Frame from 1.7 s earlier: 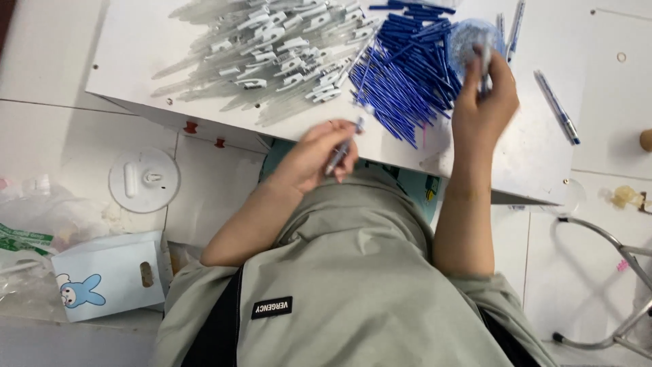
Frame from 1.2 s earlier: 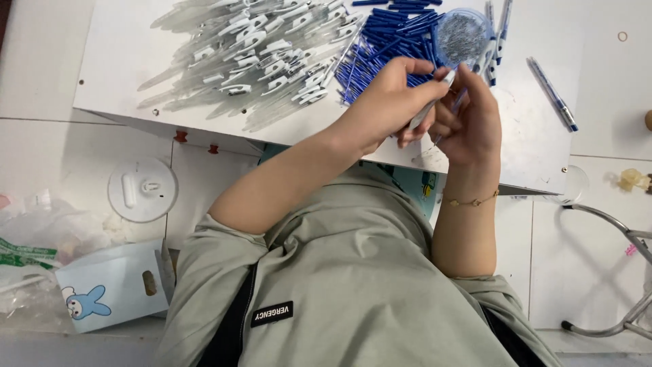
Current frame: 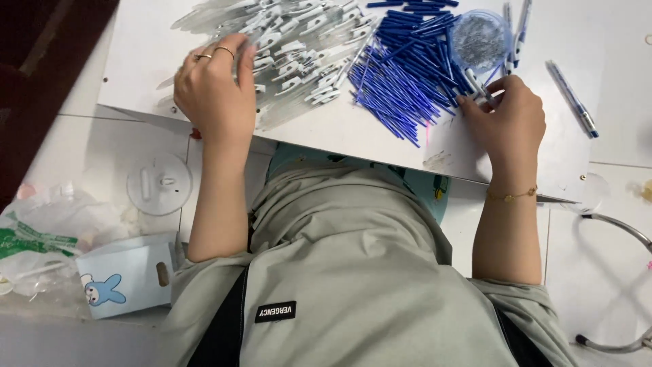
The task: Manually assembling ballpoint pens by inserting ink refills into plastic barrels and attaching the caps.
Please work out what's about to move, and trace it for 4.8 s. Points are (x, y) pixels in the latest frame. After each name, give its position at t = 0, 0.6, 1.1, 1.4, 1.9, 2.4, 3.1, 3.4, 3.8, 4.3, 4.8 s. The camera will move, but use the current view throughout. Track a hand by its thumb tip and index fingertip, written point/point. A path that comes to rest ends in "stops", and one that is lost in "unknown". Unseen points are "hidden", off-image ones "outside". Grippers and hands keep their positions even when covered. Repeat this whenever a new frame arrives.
clear pen with white clip: (481, 90) (495, 97) (506, 120) (456, 103) (399, 87) (490, 97) (583, 96) (572, 100) (538, 95) (378, 153) (388, 159)
clear pen with blue button: (572, 99) (572, 99) (572, 99) (572, 99) (572, 99) (572, 99) (572, 99) (562, 91) (552, 117) (396, 204) (530, 209)
left hand: (255, 47)/(254, 45) (252, 49)/(248, 31) (232, 52)/(226, 33) (238, 59)/(231, 40) (263, 67)/(257, 49) (337, 93)/(337, 84) (359, 74)/(362, 79) (356, 77)/(357, 80) (375, 106)/(378, 109) (368, 154)/(387, 171) (386, 173)/(395, 171)
right hand: (462, 99)/(489, 97) (497, 120)/(501, 118) (514, 134)/(524, 143) (472, 110)/(475, 105) (423, 68)/(401, 63) (471, 107)/(471, 91) (568, 101)/(595, 88) (566, 108)/(577, 107) (537, 121)/(531, 116) (414, 167)/(405, 163) (531, 146)/(457, 150)

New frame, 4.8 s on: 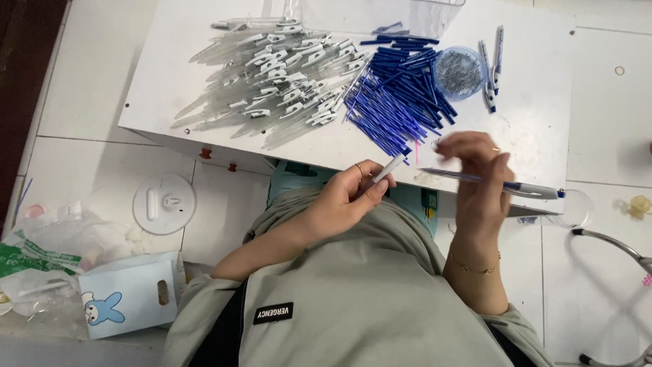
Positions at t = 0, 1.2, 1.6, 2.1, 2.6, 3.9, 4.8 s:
clear pen with white clip: (385, 171) (367, 170) (370, 180) (372, 180) (397, 183) (388, 184) (372, 198)
clear pen with blue button: (494, 183) (411, 205) (413, 220) (396, 240) (442, 191) (430, 175) (439, 221)
dark blue plastic tube: hidden hidden hidden hidden hidden (409, 175) (441, 190)
left hand: (384, 183)/(392, 183) (356, 178)/(378, 193) (353, 190)/(376, 203) (358, 191)/(373, 186) (380, 187)/(386, 181) (376, 181)/(384, 188) (361, 195)/(362, 215)
right hand: (510, 155)/(446, 162) (374, 186)/(385, 186) (372, 203)/(384, 200) (373, 204)/(380, 208) (457, 166)/(428, 166) (423, 165)/(409, 170) (458, 180)/(457, 184)

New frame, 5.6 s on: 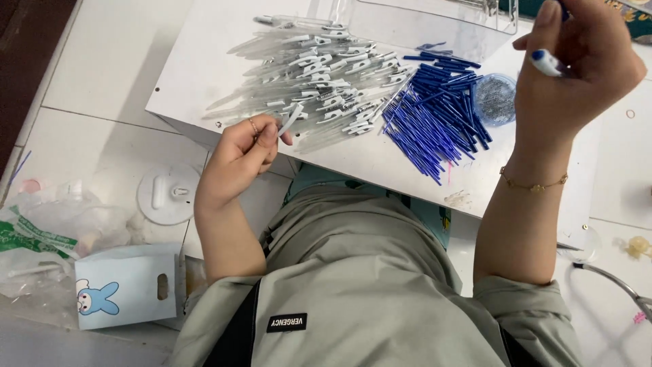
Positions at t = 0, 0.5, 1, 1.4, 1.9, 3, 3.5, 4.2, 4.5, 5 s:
clear pen with white clip: (287, 122) (299, 120) (418, 162) hidden hidden hidden (481, 67) hidden hidden hidden
clear pen with blue button: (552, 64) (561, 100) (484, 152) (493, 143) (506, 142) (545, 133) (553, 132) (542, 122) (542, 121) (537, 121)
dark blue plastic tube: (562, 10) (530, 73) (442, 156) hidden hidden (512, 122) (526, 127) (517, 108) (520, 103) hidden
left hand: (272, 125)/(283, 143) (288, 124)/(299, 141) (404, 162)/(402, 164) (445, 124)/(435, 141) (485, 106)/(454, 125) (490, 48)/(484, 69) (454, 41)/(461, 45) (355, 84)/(359, 73) (321, 91)/(318, 83) (323, 88)/(320, 80)
right hand: (559, 7)/(557, 1) (539, 77)/(534, 83) (470, 135)/(427, 140) (474, 130)/(438, 128) (472, 134)/(463, 151) (519, 134)/(509, 113) (532, 134)/(520, 117) (532, 130)/(521, 118) (525, 115)/(530, 124) (519, 113)/(529, 135)

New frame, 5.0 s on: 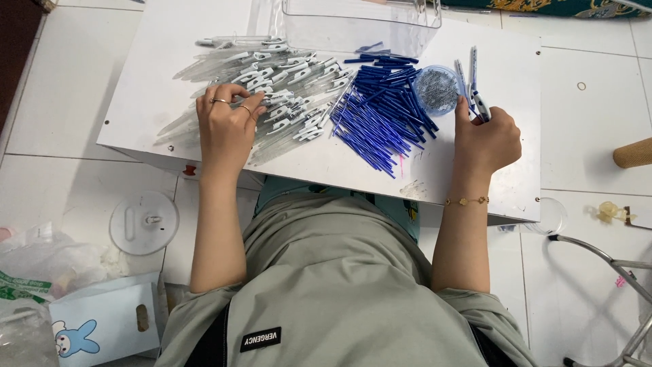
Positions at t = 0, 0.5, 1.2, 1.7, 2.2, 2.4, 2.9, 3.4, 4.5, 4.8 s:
clear pen with blue button: (480, 109) (481, 111) (482, 111) (475, 115) (439, 112) (415, 109) (432, 116) (417, 132) (468, 131) (441, 109)
left hand: (265, 105)/(262, 98) (269, 107)/(266, 99) (271, 111)/(268, 103) (272, 112)/(270, 102) (273, 116)/(271, 105) (274, 117)/(273, 106) (277, 116)/(276, 105) (315, 113)/(316, 103) (261, 84)/(259, 72) (281, 104)/(281, 91)
right hand: (463, 104)/(475, 123) (461, 98)/(477, 128) (481, 93)/(481, 124) (475, 96)/(477, 123) (431, 108)/(432, 116) (415, 105)/(416, 113) (426, 122)/(424, 116) (408, 133)/(411, 122) (461, 128)/(461, 123) (426, 107)/(458, 66)

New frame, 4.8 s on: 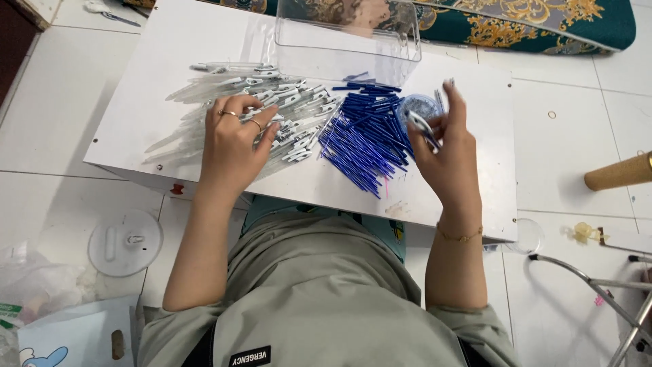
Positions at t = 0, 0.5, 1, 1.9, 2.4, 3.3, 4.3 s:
clear pen with blue button: (425, 131) (415, 182) (340, 186) (269, 141) (287, 143) (346, 183) (329, 189)
clear pen with blue button: (439, 104) (439, 104) (439, 104) (444, 115) (495, 131) (465, 201) (388, 197)
left hand: (275, 123)/(275, 111) (296, 165)/(297, 149) (355, 198)/(362, 175) (266, 153)/(283, 158) (285, 159)/(300, 163) (339, 191)/(352, 201) (325, 187)/(333, 209)
right hand: (412, 130)/(440, 93) (414, 184)/(390, 187) (355, 191)/(344, 205) (442, 141)/(459, 139) (510, 160)/(502, 162) (525, 184)/(490, 204) (398, 194)/(372, 183)

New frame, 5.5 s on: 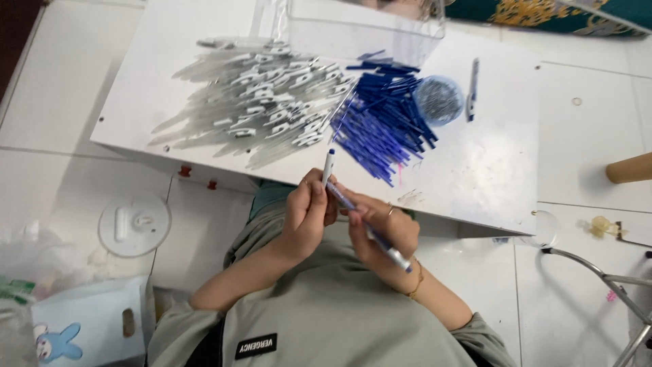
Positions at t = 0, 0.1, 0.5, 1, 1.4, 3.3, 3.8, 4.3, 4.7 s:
clear pen with blue button: (327, 173) (338, 172) (344, 173) (343, 170) (342, 174) hidden hidden (363, 222) (381, 217)
clear pen with blue button: (369, 227) (368, 235) (371, 238) (404, 233) (392, 228) (487, 250) (489, 254) (414, 238) (451, 229)
left hand: (318, 183)/(341, 192) (326, 183)/(345, 183) (331, 188)/(348, 190) (336, 181)/(351, 199) (329, 186)/(349, 199) unknown
right hand: (348, 210)/(359, 220) (354, 214)/(359, 223) (357, 217)/(359, 224) (384, 218)/(394, 224) (370, 216)/(382, 218) (481, 218)/(444, 233) (480, 222)/(442, 237) (397, 208)/(396, 224) (414, 199)/(412, 223)

